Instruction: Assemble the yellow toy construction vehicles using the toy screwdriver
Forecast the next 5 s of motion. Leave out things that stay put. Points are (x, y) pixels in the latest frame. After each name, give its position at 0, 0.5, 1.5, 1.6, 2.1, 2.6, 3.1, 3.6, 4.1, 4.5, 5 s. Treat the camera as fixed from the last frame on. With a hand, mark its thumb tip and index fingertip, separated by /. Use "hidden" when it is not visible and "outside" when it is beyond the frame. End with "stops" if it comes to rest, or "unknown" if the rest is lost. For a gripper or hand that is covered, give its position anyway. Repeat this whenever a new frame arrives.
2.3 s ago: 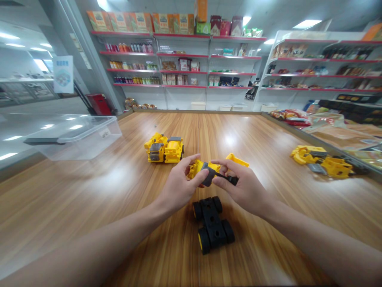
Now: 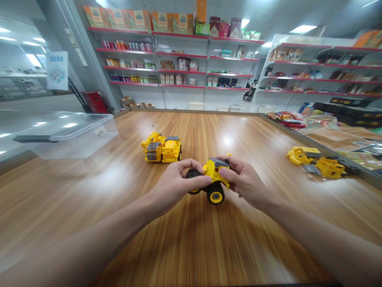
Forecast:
black toy screwdriver: hidden hidden (237, 179) (242, 173) (228, 192) (242, 170) (243, 162) (243, 176) (238, 182) (243, 172) (230, 172)
yellow truck cab with gray roof: (216, 171) (216, 167) (223, 165) (227, 160) (211, 170) (195, 180) (206, 192) (211, 204) (204, 200) stops
black wheeled toy chassis: (206, 187) (200, 177) (205, 176) (211, 171) (204, 166) (191, 160) (208, 170) (214, 182) (208, 179) stops
left hand: (211, 179)/(204, 173) (201, 166)/(198, 160) (193, 155)/(202, 157) (201, 167)/(207, 159) (218, 183)/(223, 172) (197, 165)/(200, 167) (208, 176)/(211, 172) (215, 185)/(215, 186) (211, 181)/(208, 186) stops
right hand: (219, 169)/(214, 160) (217, 176)/(213, 159) (211, 189)/(217, 155) (215, 181)/(218, 159) (215, 170)/(211, 182) (231, 179)/(243, 184) (232, 167)/(231, 168) (220, 177)/(223, 177) (218, 184)/(217, 178) (230, 170)/(226, 162) (224, 177)/(221, 171)

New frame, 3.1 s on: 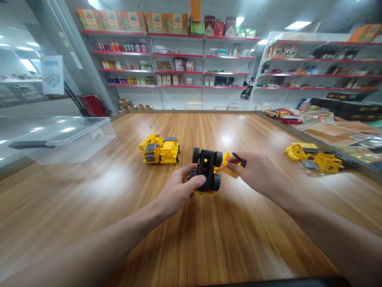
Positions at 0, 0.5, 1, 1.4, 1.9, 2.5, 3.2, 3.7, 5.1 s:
black toy screwdriver: (241, 160) (240, 174) (236, 180) (240, 170) (228, 171) (224, 169) (222, 173) stops
yellow truck cab with gray roof: (205, 191) (210, 203) (203, 199) (201, 198) stops
black wheeled toy chassis: (207, 170) (212, 182) (206, 179) (207, 177) (206, 180) stops
left hand: (206, 176)/(209, 171) (213, 185)/(213, 186) (209, 180)/(207, 186) (207, 179)/(206, 184) (208, 181)/(207, 184) (207, 179)/(205, 185) (209, 181)/(209, 186) (209, 180)/(208, 186) (207, 178)/(207, 185)
right hand: (230, 165)/(229, 167) (218, 176)/(221, 175) (216, 183)/(215, 177) (228, 168)/(223, 161) (222, 176)/(219, 170) (224, 176)/(214, 156) (224, 177)/(215, 164) (227, 177)/(216, 165) (222, 181)/(214, 164)

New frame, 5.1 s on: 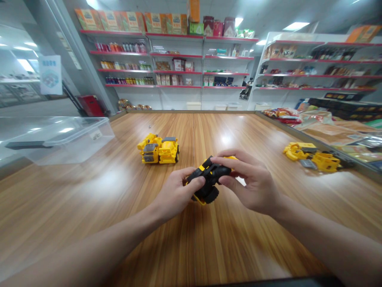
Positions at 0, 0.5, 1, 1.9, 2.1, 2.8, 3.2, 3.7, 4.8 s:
black toy screwdriver: (221, 171) (219, 173) (221, 173) (231, 166) (253, 147) (229, 171) (231, 169) (240, 162) (234, 180)
yellow truck cab with gray roof: (199, 200) (199, 201) (199, 203) (201, 204) (198, 194) (209, 202) (202, 199) hidden (195, 189)
black wheeled toy chassis: (204, 181) (204, 181) (206, 185) (212, 187) (216, 188) (227, 208) (218, 197) (206, 189) (208, 200)
yellow mounting plate: hidden hidden hidden (207, 168) (207, 168) (208, 172) (213, 170) (218, 163) (214, 188)
left hand: (206, 178)/(205, 185) (206, 178)/(206, 186) (209, 181)/(210, 188) (211, 183)/(212, 188) (212, 202)/(215, 185) (217, 224)/(216, 203) (206, 212)/(221, 193) (203, 206)/(217, 199) (202, 197)/(209, 189)
right hand: (221, 181)/(213, 164) (221, 180)/(214, 166) (217, 180)/(217, 168) (220, 171)/(222, 160) (243, 144)/(237, 142) (218, 176)/(215, 169) (220, 171)/(223, 171) (224, 163)/(226, 165) (219, 193)/(210, 186)

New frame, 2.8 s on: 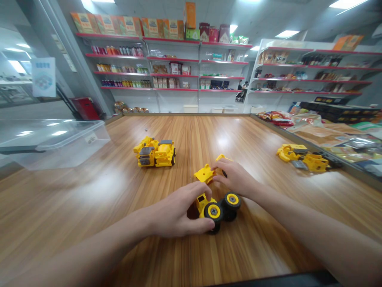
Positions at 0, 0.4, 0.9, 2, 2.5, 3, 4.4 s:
black toy screwdriver: (224, 173) (226, 171) (234, 164) (229, 182) (235, 161) hidden (226, 175)
yellow truck cab with gray roof: (204, 204) (197, 201) hidden (190, 191) (185, 191) (187, 197) (179, 185)
black wheeled toy chassis: (222, 210) (213, 198) (201, 191) (203, 201) (198, 203) (199, 214) (196, 178)
yellow mounting plate: (204, 174) (209, 172) (213, 166) (209, 190) (207, 188) (209, 199) hidden
left hand: (212, 225)/(211, 205) (201, 214)/(215, 194) (198, 208)/(212, 200) (198, 199)/(204, 191) (200, 197)/(197, 193) (202, 205)/(198, 202) (188, 166)/(197, 171)
right hand: (214, 178)/(211, 171) (215, 173)/(218, 173) (218, 166)/(221, 167) (215, 195)/(205, 188) (229, 162)/(225, 159) (207, 181)/(203, 181) (208, 176)/(210, 177)

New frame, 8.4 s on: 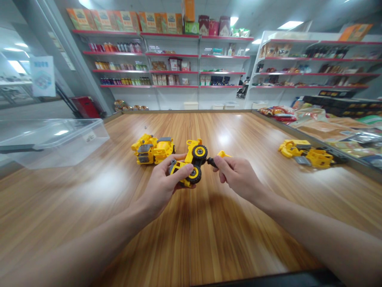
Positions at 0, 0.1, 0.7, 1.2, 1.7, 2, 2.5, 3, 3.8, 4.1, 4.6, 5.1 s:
black toy screwdriver: (212, 162) (211, 163) (218, 162) (220, 160) (212, 167) (216, 168) (224, 164) (249, 147) (237, 156) (231, 167) (231, 169) (231, 172)
yellow truck cab with gray roof: (177, 171) (177, 170) (179, 181) (179, 182) (180, 175) (179, 172) (182, 173) (194, 186) (191, 181) (190, 179) stops
black wheeled toy chassis: (196, 164) (195, 164) (194, 171) (196, 174) (197, 167) (198, 167) (201, 169) (208, 197) (204, 195) stops
yellow mounting plate: (192, 148) (191, 148) hidden hidden (193, 152) (193, 151) (198, 153) (213, 183) (211, 181) (211, 187) stops
yellow dump bed: (224, 155) (224, 155) (224, 155) (224, 155) (224, 155) (224, 155) (224, 155) (224, 155) (219, 154) (209, 171) (209, 173) (209, 175)
left hand: (192, 167)/(189, 158) (192, 166)/(189, 159) (187, 163)/(194, 166) (188, 165)/(196, 168) (192, 165)/(193, 166) (193, 168)/(190, 163) (197, 173)/(194, 162) (202, 197)/(208, 173) (199, 187)/(202, 169) (200, 186)/(199, 162) (198, 186)/(200, 160) (198, 186)/(199, 157)
right hand: (215, 159)/(218, 176) (214, 161)/(214, 169) (212, 166)/(211, 159) (216, 166)/(213, 162) (212, 163)/(220, 181) (215, 159)/(218, 176) (221, 153)/(227, 167) (241, 149)/(242, 155) (220, 160)/(221, 161) (214, 179)/(212, 173) (215, 183)/(208, 161) (215, 185)/(205, 164)

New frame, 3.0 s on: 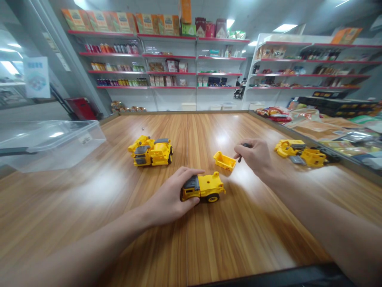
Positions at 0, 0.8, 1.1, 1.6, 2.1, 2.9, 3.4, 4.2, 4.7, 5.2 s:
black toy screwdriver: (245, 147) (233, 156) (227, 168) (228, 169) (228, 172) (232, 169) (231, 175) (228, 177) (229, 173) (229, 167)
yellow truck cab with gray roof: (191, 187) (188, 181) (187, 180) (186, 180) (185, 180) (184, 182) (183, 182) (184, 185) (186, 185) (180, 174)
black wheeled toy chassis: (205, 198) (201, 196) (201, 196) (200, 195) (199, 195) (198, 196) (197, 197) (198, 193) (199, 194) (198, 185)
yellow mounting plate: (210, 183) (208, 181) (207, 188) (206, 189) (206, 189) (206, 189) (204, 191) hidden hidden (201, 175)
yellow dump bed: (224, 163) (215, 155) (206, 172) (206, 174) (206, 175) (205, 177) (204, 178) (204, 176) (203, 177) (199, 165)
left hand: (199, 198)/(205, 174) (196, 188)/(199, 170) (197, 187)/(196, 163) (195, 186)/(197, 161) (195, 186)/(196, 158) (194, 188)/(202, 171) (193, 191)/(201, 167) (190, 187)/(202, 177) (192, 189)/(204, 178) (195, 177)/(192, 167)
right hand: (237, 149)/(239, 156) (217, 161)/(218, 161) (211, 179)/(209, 173) (212, 183)/(205, 162) (212, 185)/(202, 165) (217, 175)/(205, 167) (216, 189)/(202, 171) (217, 184)/(204, 179) (216, 182)/(213, 180) (212, 173)/(215, 171)

